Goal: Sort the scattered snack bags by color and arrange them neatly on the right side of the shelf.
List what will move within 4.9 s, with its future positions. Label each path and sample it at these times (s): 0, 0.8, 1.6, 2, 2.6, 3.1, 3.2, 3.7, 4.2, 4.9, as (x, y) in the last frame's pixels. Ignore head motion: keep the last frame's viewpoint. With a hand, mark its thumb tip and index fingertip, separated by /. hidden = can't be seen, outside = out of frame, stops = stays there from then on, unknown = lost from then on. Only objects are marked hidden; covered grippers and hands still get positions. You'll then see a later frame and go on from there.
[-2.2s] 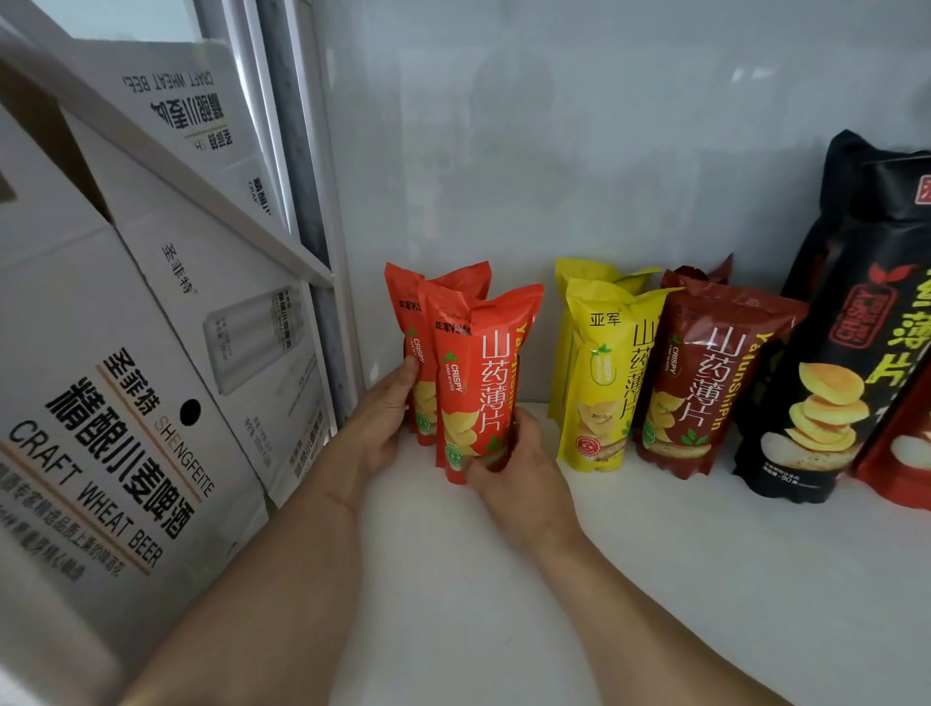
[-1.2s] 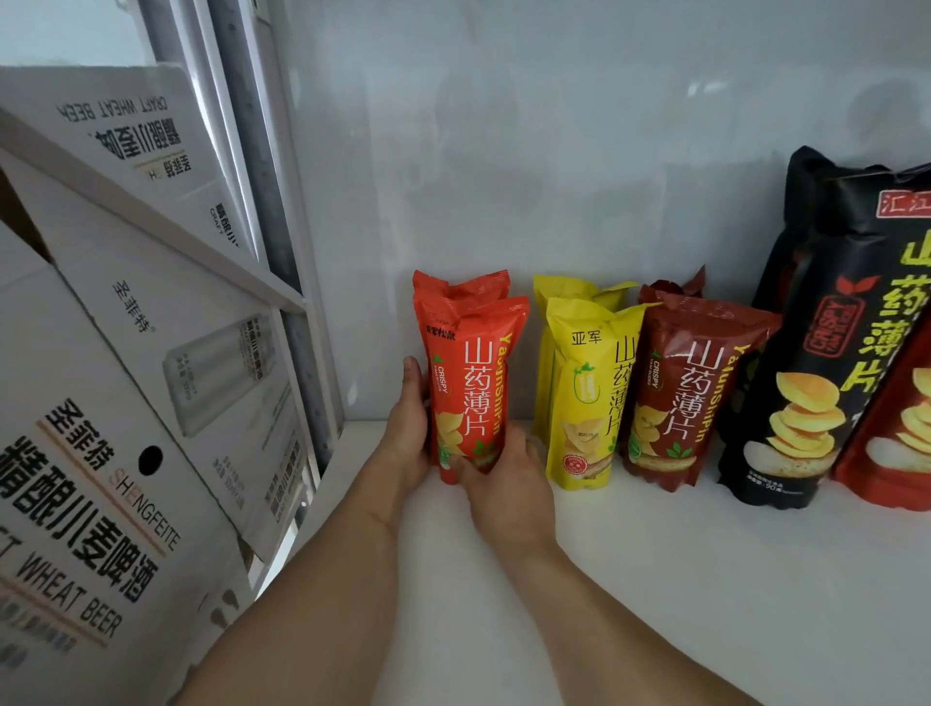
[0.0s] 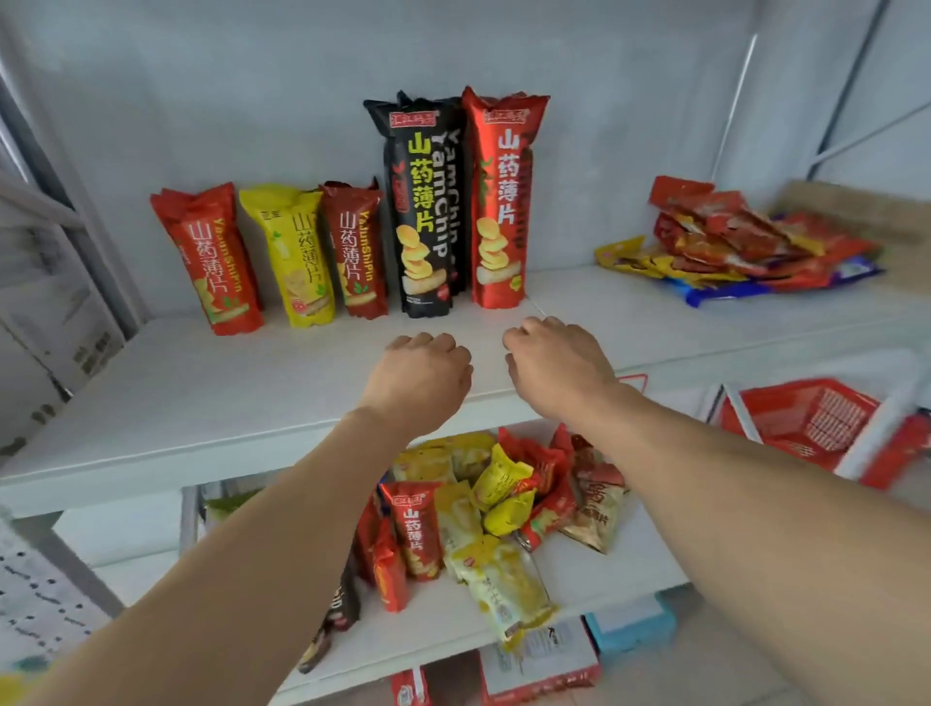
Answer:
red snack pouch: (720, 221) (720, 221) (737, 230) (746, 227) (751, 221) (728, 193) (727, 192) (725, 206) (694, 226) (698, 268)
orange wavy chip bag: hidden (709, 210) (709, 210) (709, 210) (709, 210) (709, 210) (709, 210) (733, 236) (738, 221) (768, 218)
yellow snack pouch: hidden (799, 206) (772, 198) (774, 214) (779, 228) (791, 222) (814, 219) stops
left hand: (464, 360)/(450, 367) (674, 267)/(655, 279) (719, 199)/(692, 234) (720, 211)/(690, 221) (703, 213)/(698, 221) (663, 197)/(669, 200) (659, 195)/(667, 198) (663, 214)/(656, 221) (627, 241)/(619, 248) (606, 282)/(602, 290)
right hand: (514, 349)/(512, 344) (730, 248)/(726, 251) (752, 200)/(737, 222) (760, 195)/(738, 221) (773, 197)/(751, 215) (775, 192)/(762, 218) (761, 202)/(744, 215) (755, 199)/(737, 216) (713, 227)/(701, 224) (710, 234)/(704, 238)

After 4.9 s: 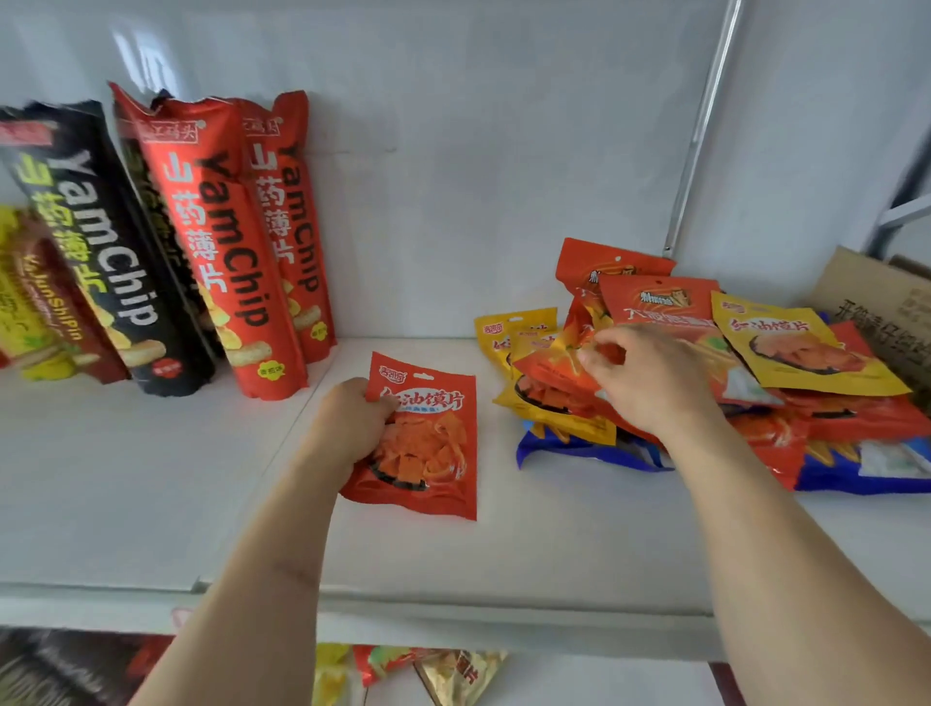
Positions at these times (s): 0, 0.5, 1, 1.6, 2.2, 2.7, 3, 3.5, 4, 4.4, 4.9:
red snack pouch: (417, 437) (470, 479) (458, 482) stops
orange wavy chip bag: (684, 332) (684, 332) (695, 322) (681, 335) (640, 324) (608, 315) (547, 300) (479, 313) (479, 313) (463, 299) (482, 234)
orange wavy chip bag: (604, 277) (604, 277) (604, 277) (602, 275) (551, 245) (557, 211) (485, 218) (424, 235) (429, 236) (427, 200) (456, 206)
orange wavy chip bag: (567, 371) (567, 371) (567, 371) (567, 371) (567, 371) (567, 371) (567, 371) (609, 356) (601, 340) (681, 264) (515, 337)
left hand: (392, 393)/(383, 404) (442, 408)/(411, 399) (595, 298)/(579, 324) (635, 296)/(620, 307) (578, 267)/(574, 261) (572, 267)/(582, 287) (510, 280)/(516, 284) (449, 294)/(455, 304) (452, 296)/(459, 306) (434, 267)/(437, 272) (430, 249)/(461, 274)
right hand: (579, 343)/(590, 342) (593, 340)/(614, 335) (685, 331)/(687, 334) (654, 328)/(640, 310) (663, 271)/(657, 295) (619, 264)/(628, 276) (633, 256)/(634, 287) (662, 304)/(714, 320) (644, 308)/(648, 328) (707, 224)/(698, 232) (550, 274)/(552, 300)

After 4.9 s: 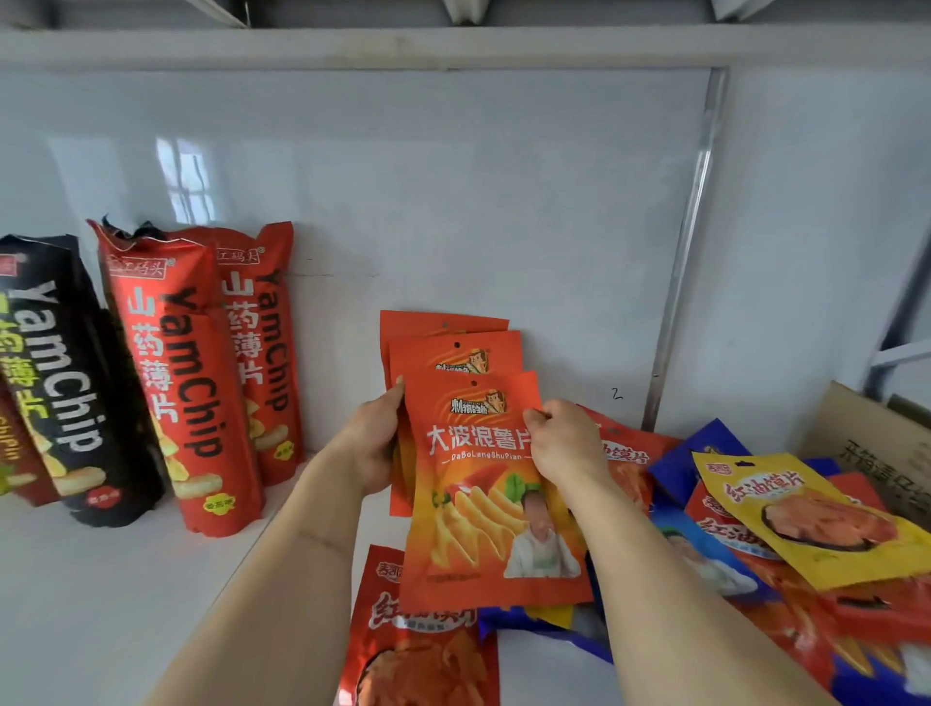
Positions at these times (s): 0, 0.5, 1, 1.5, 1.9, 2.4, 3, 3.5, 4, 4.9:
red snack pouch: (422, 652) (422, 652) (422, 652) (422, 652) (422, 652) (422, 652) (422, 652) (448, 674) (571, 663) (562, 691)
orange wavy chip bag: (458, 364) (440, 368) (413, 360) (378, 364) (371, 386) (368, 394) stops
orange wavy chip bag: (436, 326) (430, 332) (402, 330) (366, 331) (355, 350) (357, 362) stops
orange wavy chip bag: (487, 488) (467, 478) (426, 473) (363, 485) (343, 504) (338, 514) (345, 517) (312, 514) stops
yellow snack pouch: (498, 454) (498, 454) (498, 454) (498, 454) (498, 454) (498, 454) (498, 454) (498, 454) (498, 454) (522, 441)
yellow snack pouch: hidden hidden (529, 471) (529, 471) (529, 471) (529, 471) (529, 471) (529, 471) (529, 471) (561, 486)
yellow snack pouch: (550, 611) (550, 611) (550, 611) (550, 611) (550, 611) (550, 611) (550, 611) (567, 562) (657, 579) (648, 562)
red snack pouch: (626, 459) (582, 469) (591, 461) (638, 459) stops
left hand: (405, 375)/(438, 399) (438, 418)/(440, 415) (409, 415)/(415, 412) (358, 422)/(365, 425) (342, 412)/(330, 424) (324, 432)/(297, 431) (318, 429)/(291, 394) (448, 599)/(434, 567) (565, 598)/(576, 594) (566, 474)/(551, 465)
right hand: (530, 404)/(533, 431) (588, 395)/(589, 425) (559, 435)/(578, 435) (412, 399)/(419, 435) (360, 467)/(370, 466) (346, 457)/(377, 461) (390, 426)/(417, 427) (506, 539)/(514, 555) (605, 529)/(610, 559) (616, 480)/(602, 472)

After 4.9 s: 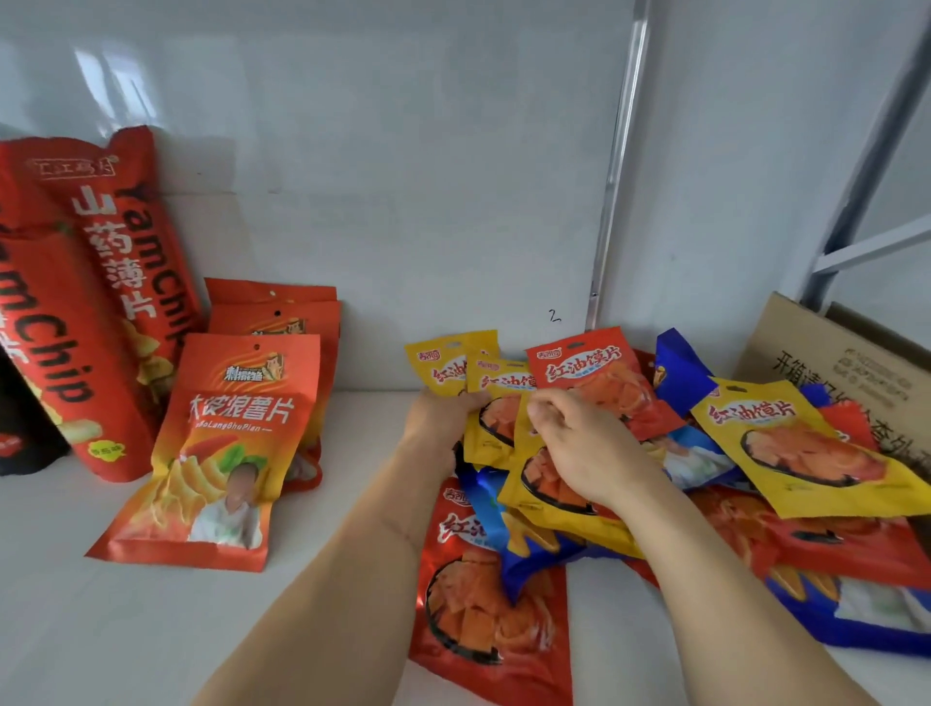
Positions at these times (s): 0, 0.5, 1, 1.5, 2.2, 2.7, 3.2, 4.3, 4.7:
yellow snack pouch: (803, 451) (803, 451) (803, 451) (803, 451) (803, 451) (733, 451) (685, 419) (390, 451) (404, 452)
yellow snack pouch: (448, 367) (370, 346) (358, 351) (395, 301) (540, 299) (568, 328) (542, 308) (361, 344) (378, 341)
yellow snack pouch: (499, 412) (450, 391) (448, 383) (439, 408) (567, 405) (589, 434) (558, 417) (361, 369) (379, 366)
yellow snack pouch: (560, 477) (524, 481) (524, 481) (524, 481) (524, 481) (524, 481) (524, 481) (524, 481) (496, 464)
left hand: (495, 398)/(482, 391) (410, 372)/(409, 358) (353, 330)/(388, 339) (410, 349)/(424, 340) (541, 369)/(547, 371) (562, 387)/(566, 386) (539, 363)/(545, 367) (357, 394)/(367, 401) (374, 392)/(381, 396)
right hand: (533, 400)/(526, 394) (496, 369)/(523, 367) (471, 329)/(478, 350) (469, 346)/(473, 366) (630, 334)/(628, 355) (728, 434)/(807, 421) (682, 377)/(694, 381) (567, 433)/(578, 415) (531, 419)/(541, 417)

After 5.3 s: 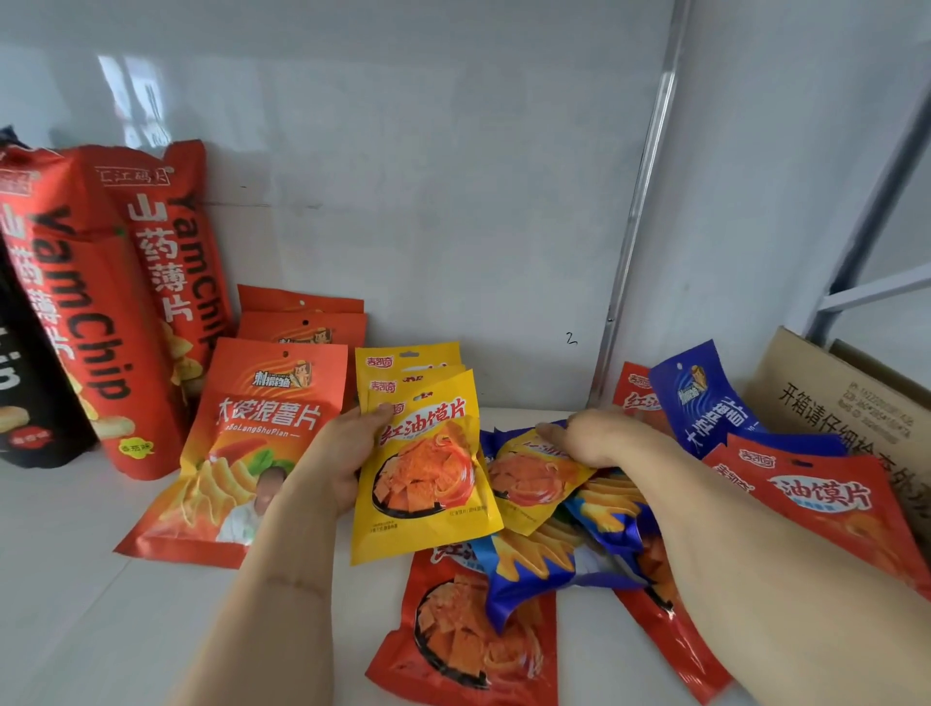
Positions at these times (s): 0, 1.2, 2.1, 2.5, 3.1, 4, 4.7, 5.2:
yellow snack pouch: (425, 469) (421, 428) (423, 395) (429, 406) (401, 409) stops
yellow snack pouch: (406, 358) (400, 307) (406, 337) (414, 353) stops
yellow snack pouch: (404, 383) (396, 339) (428, 371) (427, 382) (404, 389) stops
yellow snack pouch: (532, 477) (501, 400) (405, 466) (399, 489) (374, 488) stops
blue wavy chip bag: (535, 556) (535, 556) (535, 556) (535, 556) (535, 556) (561, 532) (570, 542) (534, 548)
blue wavy chip bag: (611, 502) (611, 502) (611, 502) (611, 502) (611, 502) (643, 503) (632, 506) (583, 478)
blue wavy chip bag: (713, 405) (713, 405) (713, 405) (713, 405) (713, 405) (713, 405) (713, 405) (688, 408)
left hand: (397, 406)/(407, 408) (393, 356)/(401, 363) (395, 350)/(371, 360) (389, 382)/(394, 354) (460, 435)/(464, 434) (566, 433)/(520, 472) (556, 469)/(550, 472) (520, 456)/(512, 445)
right hand: (536, 422)/(572, 437) (532, 340)/(526, 361) (440, 411)/(452, 428) (423, 418)/(448, 432) (490, 415)/(482, 444) (640, 480)/(633, 475) (648, 474)/(626, 478) (617, 429)/(648, 428)

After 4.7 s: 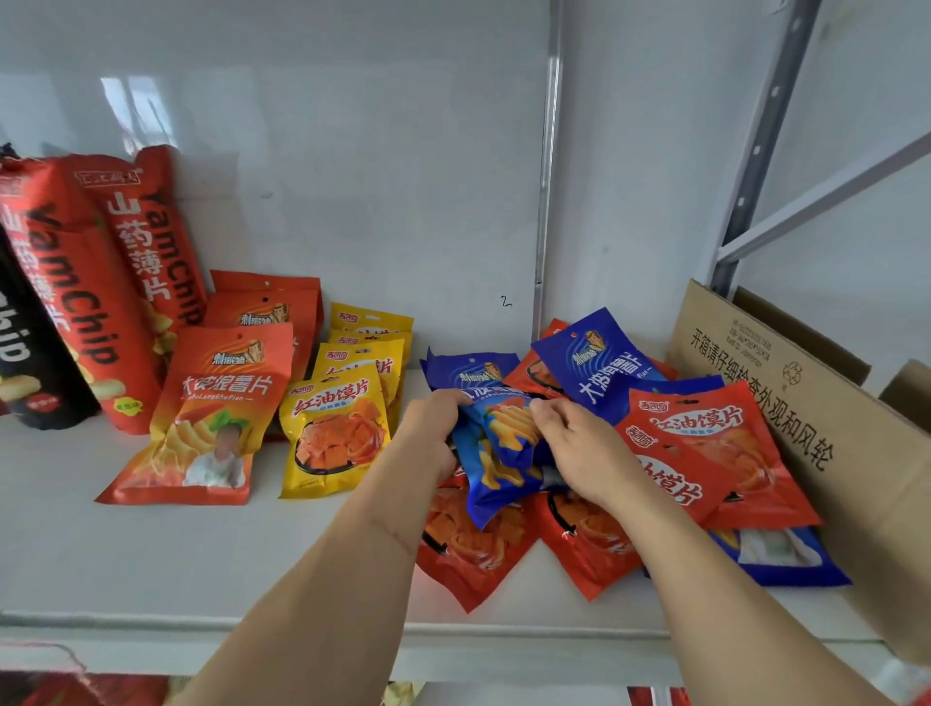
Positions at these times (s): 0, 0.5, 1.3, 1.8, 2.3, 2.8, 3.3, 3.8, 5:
blue wavy chip bag: (492, 469) (461, 475) (391, 338) (391, 332) (409, 320) (397, 313) (390, 318) (400, 313) (395, 306)
blue wavy chip bag: (502, 415) (477, 401) (408, 307) (419, 309) (456, 290) (453, 288) (444, 285) (451, 269) (456, 269)
blue wavy chip bag: (599, 367) (600, 353) (492, 406) (491, 420) (500, 395) (495, 391) (491, 386) (497, 385) (475, 312)
blue wavy chip bag: (778, 553) (778, 553) (778, 553) (778, 553) (778, 553) (778, 553) (721, 548) (695, 402) (504, 418)
left hand: (473, 406)/(469, 409) (445, 398)/(443, 392) (393, 328)/(402, 326) (452, 369)/(445, 348) (461, 358)/(447, 345) (454, 356)/(441, 345) (450, 353)/(435, 348) (453, 346)/(443, 338) (457, 339)/(434, 327)
right hand: (535, 398)/(529, 409) (532, 373)/(562, 372) (415, 318)/(428, 336) (466, 306)/(447, 329) (659, 385)/(671, 405) (707, 431)/(692, 446) (677, 441)/(678, 453) (709, 347)/(707, 358) (541, 364)/(546, 379)

